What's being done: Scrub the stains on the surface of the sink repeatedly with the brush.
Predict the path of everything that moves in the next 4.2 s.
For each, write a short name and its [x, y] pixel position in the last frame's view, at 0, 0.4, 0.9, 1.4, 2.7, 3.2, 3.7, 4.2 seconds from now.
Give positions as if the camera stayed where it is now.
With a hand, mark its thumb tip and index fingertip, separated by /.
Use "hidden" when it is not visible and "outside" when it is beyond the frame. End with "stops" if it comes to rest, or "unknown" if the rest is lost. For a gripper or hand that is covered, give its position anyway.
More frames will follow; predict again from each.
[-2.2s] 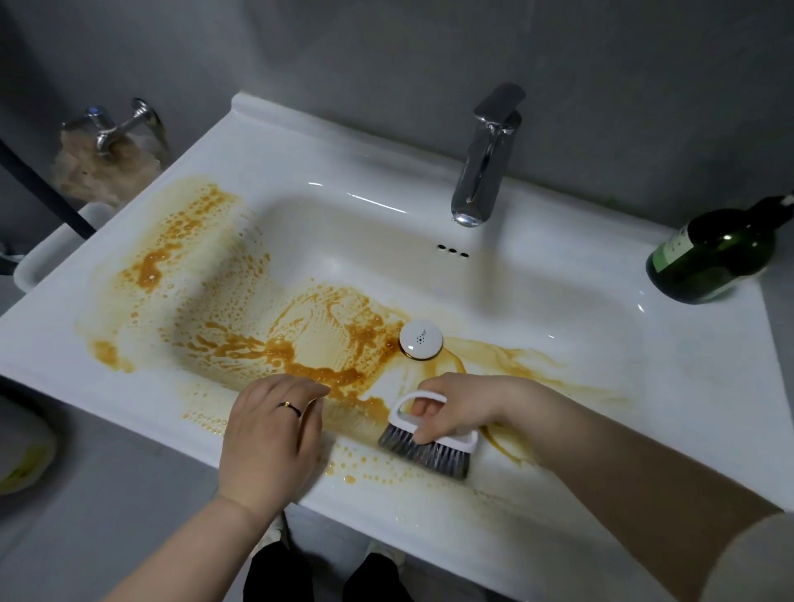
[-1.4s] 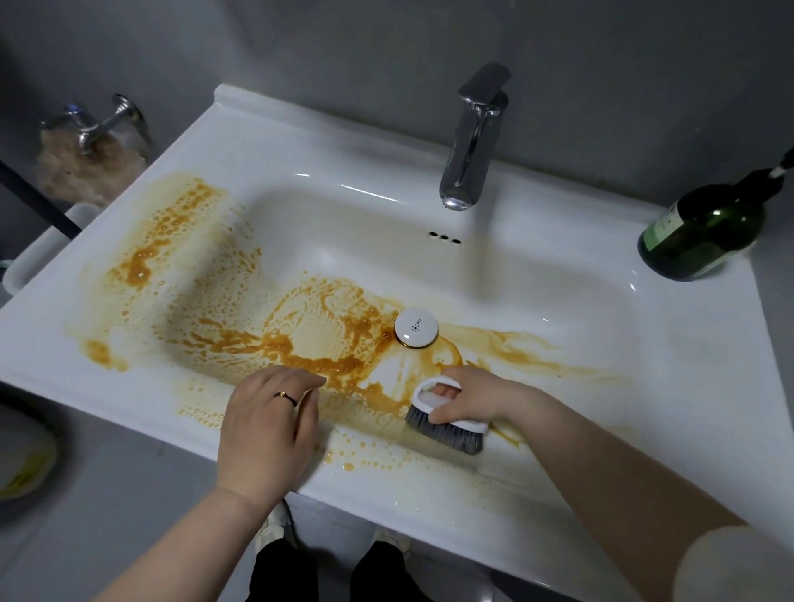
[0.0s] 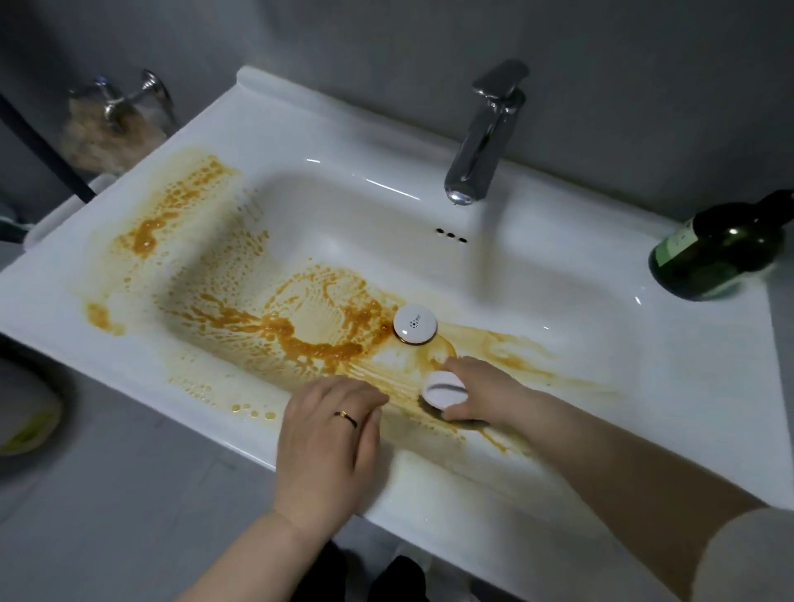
white scrub brush with gray bristles: [449, 397] [448, 368] [474, 328] [451, 396] [500, 460] [514, 458] [530, 391] [530, 432]
left hand: [373, 401]/[379, 398] [388, 406]/[390, 402] [387, 403]/[387, 398] [388, 405]/[388, 400] [415, 418]/[416, 411] [435, 419]/[435, 415] [444, 412]/[443, 408] [445, 422]/[444, 417]
right hand: [438, 410]/[438, 366] [441, 380]/[447, 345] [465, 335]/[480, 307] [444, 407]/[449, 372] [474, 452]/[472, 429] [494, 458]/[495, 431] [541, 400]/[530, 373] [550, 418]/[545, 421]

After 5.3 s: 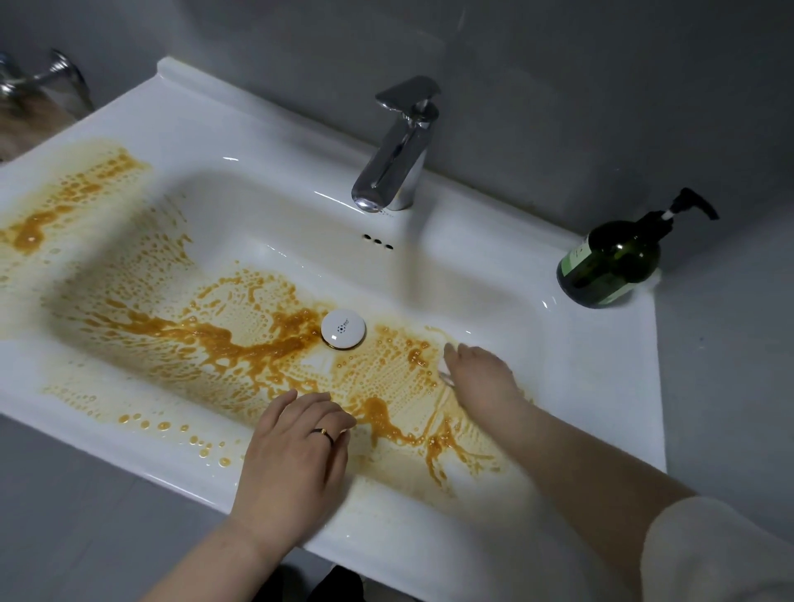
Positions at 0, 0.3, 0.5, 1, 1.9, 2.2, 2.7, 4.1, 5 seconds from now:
white scrub brush with gray bristles: [445, 372] [450, 367] [424, 388] [427, 381] [406, 388] [413, 382] [411, 374] [366, 388] [458, 368]
right hand: [463, 366]/[444, 331] [460, 361]/[452, 343] [440, 390]/[424, 367] [433, 409]/[424, 336] [422, 397]/[390, 352] [423, 392]/[396, 345] [420, 383]/[398, 336] [371, 398]/[350, 356] [487, 382]/[466, 362]

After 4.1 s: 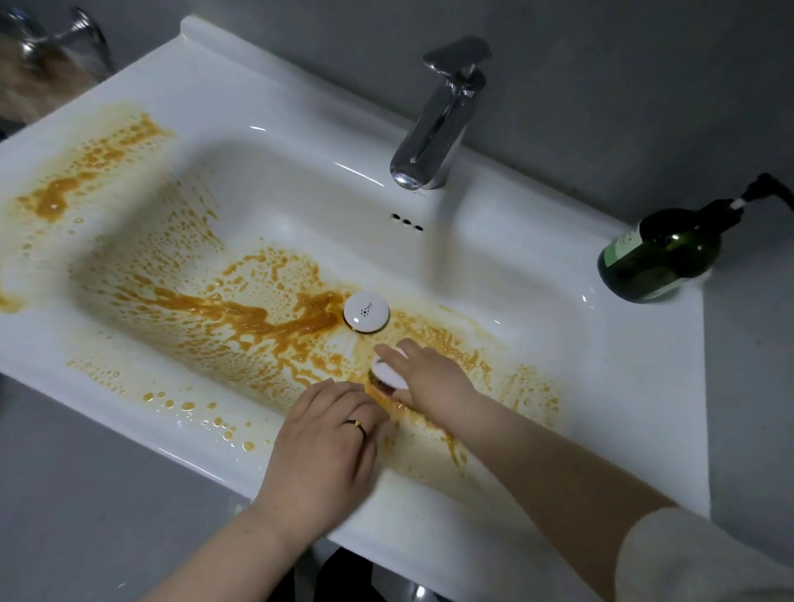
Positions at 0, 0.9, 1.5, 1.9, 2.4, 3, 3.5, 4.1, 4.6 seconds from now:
white scrub brush with gray bristles: [390, 375] [486, 359] [461, 445] [429, 447] [397, 429] [371, 424] [363, 414] [262, 362] [256, 357]
left hand: [374, 417]/[379, 417] [377, 422]/[380, 419] [345, 418]/[352, 409] [309, 397]/[315, 388] [310, 391]/[313, 385] [294, 405]/[297, 396] [255, 401]/[263, 394] [95, 283]/[111, 287] [95, 285]/[116, 291]
right hand: [393, 386]/[373, 340] [517, 376]/[494, 353] [435, 451]/[421, 401] [407, 440]/[388, 402] [376, 428]/[355, 380] [351, 423]/[331, 373] [338, 413]/[319, 367] [239, 362]/[227, 319] [232, 356]/[222, 316]

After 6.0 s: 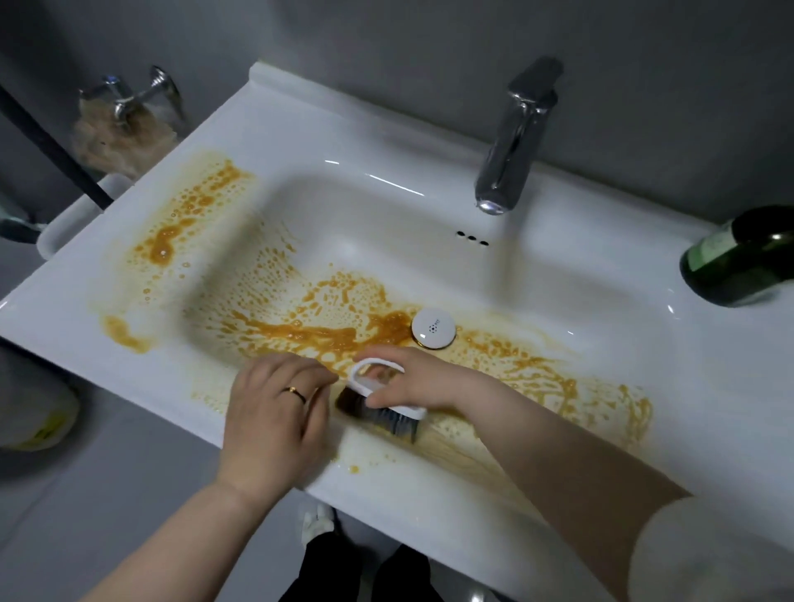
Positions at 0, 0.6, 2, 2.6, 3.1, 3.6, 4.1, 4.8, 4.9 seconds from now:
white scrub brush with gray bristles: [382, 400] [505, 455] [316, 373] [229, 293] [283, 263] [293, 255] [278, 278] [289, 265] [271, 278]
left hand: [323, 378]/[327, 376] [346, 386]/[347, 383] [157, 296]/[164, 303] [143, 290]/[154, 290] [133, 285]/[144, 285] [133, 280]/[140, 283] stops
right hand: [367, 402]/[351, 360] [478, 459]/[454, 412] [292, 370]/[284, 323] [219, 305]/[227, 265] [265, 272]/[294, 243] [277, 262]/[304, 234] [269, 286]/[277, 234] [277, 275]/[290, 229] [261, 287]/[270, 237]

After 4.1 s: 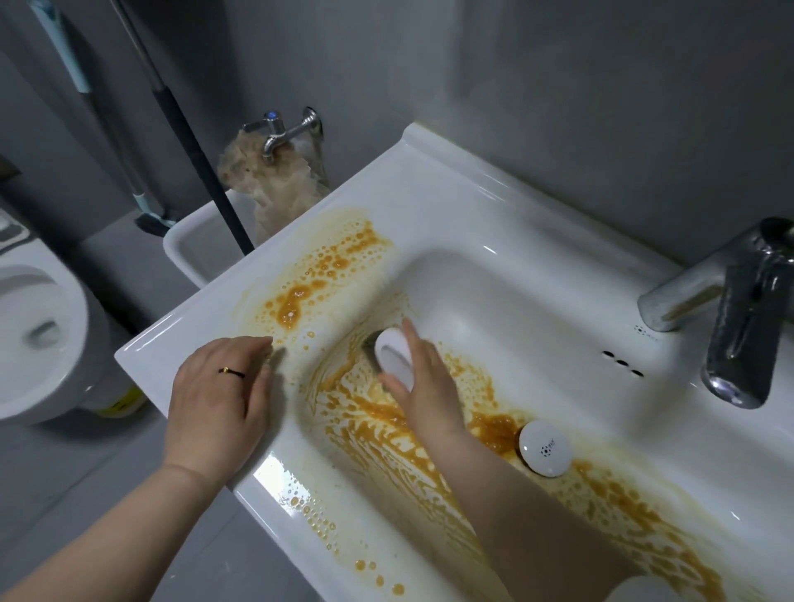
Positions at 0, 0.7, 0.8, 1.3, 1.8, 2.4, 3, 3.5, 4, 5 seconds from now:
white scrub brush with gray bristles: [392, 357] [405, 344] [386, 356] [328, 316] [360, 269] [328, 316] [361, 284] [338, 330] [481, 371] [422, 340]
left hand: [269, 357]/[265, 345] [266, 357]/[263, 346] [266, 357]/[263, 346] [242, 353]/[257, 338] [212, 296]/[235, 295] [217, 303]/[242, 300] [219, 305]/[242, 301] [236, 324]/[254, 316] [294, 358]/[304, 347] [290, 376]/[303, 366]
right hand: [381, 364]/[402, 309] [391, 352]/[415, 304] [375, 365]/[394, 311] [325, 330]/[326, 268] [350, 277]/[369, 227] [316, 325]/[336, 268] [350, 293]/[374, 246] [325, 340]/[342, 288] [475, 372]/[499, 339] [409, 329]/[438, 304]

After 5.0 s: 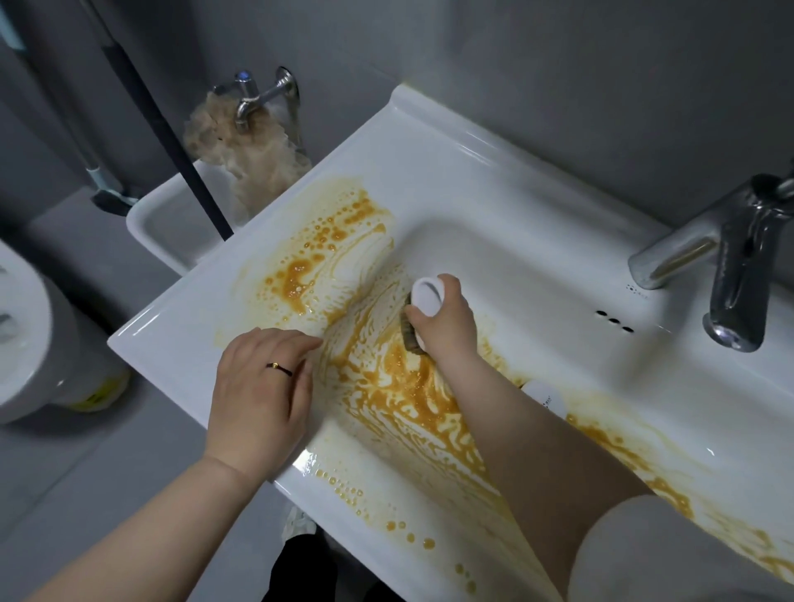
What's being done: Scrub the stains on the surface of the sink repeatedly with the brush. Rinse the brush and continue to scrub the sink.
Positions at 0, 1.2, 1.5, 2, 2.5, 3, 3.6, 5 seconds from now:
white scrub brush with gray bristles: [423, 310] [512, 441] [470, 422] [535, 481] [677, 445] [682, 427] [659, 396] [652, 406]
chrome faucet lever: [785, 186] [785, 186] [785, 186] [785, 186] [785, 186] outside outside outside
left hand: [305, 353]/[313, 342] [314, 360]/[315, 346] [306, 359]/[309, 344] [320, 362]/[323, 351] [657, 319]/[638, 295] outside outside [753, 328]/[771, 264]
right hand: [410, 301]/[437, 274] [499, 441]/[507, 392] [455, 426]/[462, 378] [520, 478]/[518, 426] [670, 420]/[700, 405] [690, 395]/[708, 379] [670, 371]/[661, 370] [676, 372]/[649, 370]

